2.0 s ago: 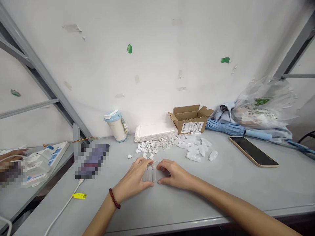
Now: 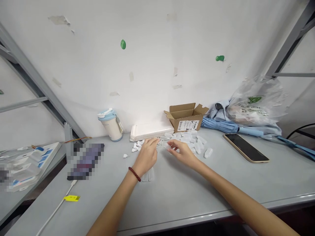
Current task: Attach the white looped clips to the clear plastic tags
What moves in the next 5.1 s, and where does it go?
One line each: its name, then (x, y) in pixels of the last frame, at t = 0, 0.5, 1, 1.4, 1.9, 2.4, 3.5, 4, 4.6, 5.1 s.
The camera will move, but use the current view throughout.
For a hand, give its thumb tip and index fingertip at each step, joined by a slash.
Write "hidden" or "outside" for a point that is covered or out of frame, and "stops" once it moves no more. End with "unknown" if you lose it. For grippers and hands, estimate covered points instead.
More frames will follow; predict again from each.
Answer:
clear plastic tag: (169, 148) (168, 149) (167, 148) (168, 148) (167, 149) (167, 151) (159, 166) (156, 170) (157, 169) (157, 172)
white looped clip: (158, 143) (164, 144) (166, 144) (167, 144) (166, 143) (166, 144) (159, 159) hidden hidden (155, 161)
left hand: (154, 148)/(162, 140) (159, 152)/(168, 145) (163, 154)/(171, 148) (165, 154)/(173, 149) (164, 151)/(167, 144) (166, 154)/(169, 144) (163, 174)/(161, 160) (159, 179)/(158, 160) (160, 179)/(159, 158) (156, 146)/(161, 147)
right hand: (169, 149)/(166, 145) (167, 149)/(166, 144) (167, 149)/(164, 143) (168, 148)/(166, 144) (168, 147)/(166, 145) (167, 148)/(163, 144) (162, 163)/(161, 166) (160, 169)/(158, 169) (161, 169)/(159, 169) (187, 154)/(184, 150)

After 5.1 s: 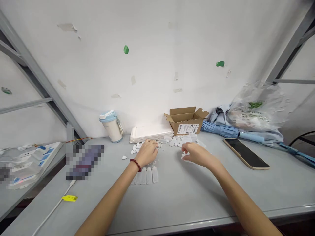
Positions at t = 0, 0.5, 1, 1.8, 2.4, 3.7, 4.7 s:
clear plastic tag: (185, 156) (182, 159) (170, 153) (166, 153) (166, 151) stops
white looped clip: hidden hidden (152, 144) (161, 150) (160, 150) stops
left hand: (155, 149)/(160, 150) (155, 152)/(160, 150) (154, 145)/(158, 142) (159, 152)/(165, 152) stops
right hand: (185, 158)/(183, 154) (185, 162)/(183, 159) (172, 155)/(170, 152) (166, 154)/(166, 151) (168, 153)/(166, 147) stops

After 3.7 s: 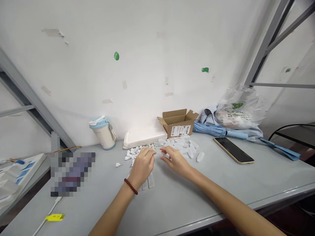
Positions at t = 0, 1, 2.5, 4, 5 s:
clear plastic tag: (160, 155) (159, 153) (160, 165) (157, 179) (157, 179)
white looped clip: (156, 153) (156, 151) (158, 157) (155, 167) (155, 167)
left hand: (151, 155)/(158, 154) (155, 156)/(160, 154) (160, 170)/(161, 157) (150, 162)/(150, 162) (142, 160)/(148, 156)
right hand: (162, 157)/(159, 150) (161, 154)/(159, 151) (159, 161)/(158, 164) (164, 163)/(161, 161) (181, 158)/(179, 154)

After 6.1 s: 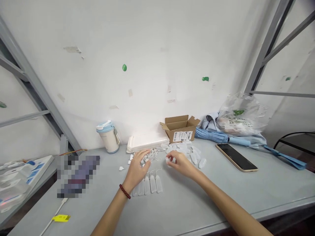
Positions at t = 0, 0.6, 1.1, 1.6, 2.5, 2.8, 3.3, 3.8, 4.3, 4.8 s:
clear plastic tag: (168, 160) (165, 162) (163, 162) (162, 162) (162, 163) (163, 164) (163, 164) (162, 164) stops
white looped clip: (148, 158) (151, 157) (155, 161) (157, 161) (159, 161) (161, 161) (162, 160) (163, 160) (161, 159) (159, 159)
left hand: (149, 160)/(152, 151) (151, 158)/(154, 153) (154, 162)/(158, 158) (156, 163)/(160, 158) (157, 163)/(161, 163) (160, 169)/(163, 161) (162, 174)/(166, 160) (159, 171)/(165, 160) (160, 165)/(162, 162) (160, 162)/(162, 166)
right hand: (168, 162)/(167, 160) (165, 166)/(161, 162) (164, 167)/(161, 162) (164, 167)/(162, 163) (165, 167)/(159, 158) (166, 167)/(159, 160) (165, 167)/(161, 163) (164, 166)/(163, 166) (162, 165)/(164, 162) (160, 169)/(159, 159)

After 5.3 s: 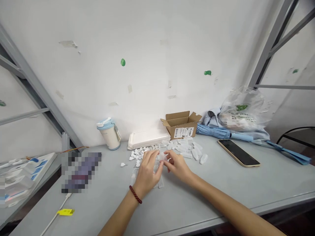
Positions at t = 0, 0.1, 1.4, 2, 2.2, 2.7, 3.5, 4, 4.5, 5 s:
clear plastic tag: (162, 157) (162, 158) (163, 176) (164, 178) (164, 178) (162, 176) stops
clear plastic tag: hidden hidden hidden hidden hidden hidden (183, 152) (183, 154) (183, 155) (170, 154)
white looped clip: (161, 153) (162, 153) hidden hidden hidden hidden (162, 165) (162, 165) (162, 165) hidden
white looped clip: hidden hidden hidden hidden hidden hidden hidden hidden (144, 153) (158, 157)
left hand: (161, 162)/(163, 152) (162, 163)/(163, 152) (170, 192)/(170, 171) (166, 194)/(166, 171) (165, 191)/(165, 172) (166, 191)/(163, 170) (146, 162)/(157, 158) (145, 159)/(150, 144) (143, 157)/(147, 145) (155, 160)/(160, 158)
right hand: (162, 160)/(163, 155) (162, 160)/(165, 156) (168, 180)/(166, 173) (169, 189)/(165, 173) (169, 189)/(165, 174) (167, 187)/(162, 172) (183, 155)/(179, 149) (187, 157)/(180, 154) (188, 157)/(181, 154) (170, 157)/(168, 153)

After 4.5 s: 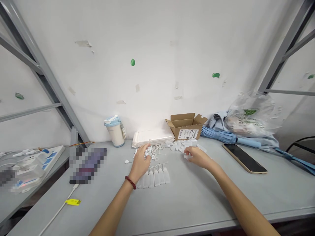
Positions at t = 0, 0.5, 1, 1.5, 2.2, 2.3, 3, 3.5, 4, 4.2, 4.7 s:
clear plastic tag: (187, 157) (174, 155) (170, 158) (169, 160) (169, 160) (169, 160) (170, 157) (170, 163) stops
white looped clip: (148, 152) (162, 157) (164, 158) (165, 158) (165, 158) (165, 158) (166, 155) (168, 156) stops
left hand: (147, 156)/(152, 144) (159, 159)/(164, 158) (162, 159)/(165, 159) (163, 159)/(166, 159) (164, 160)/(166, 159) (164, 160)/(166, 160) (162, 160)/(162, 152) (171, 168)/(171, 160) stops
right hand: (191, 159)/(185, 155) (174, 157)/(171, 154) (171, 161)/(167, 158) (170, 161)/(166, 159) (169, 162)/(165, 158) (169, 162)/(165, 158) (168, 159)/(169, 156) stops

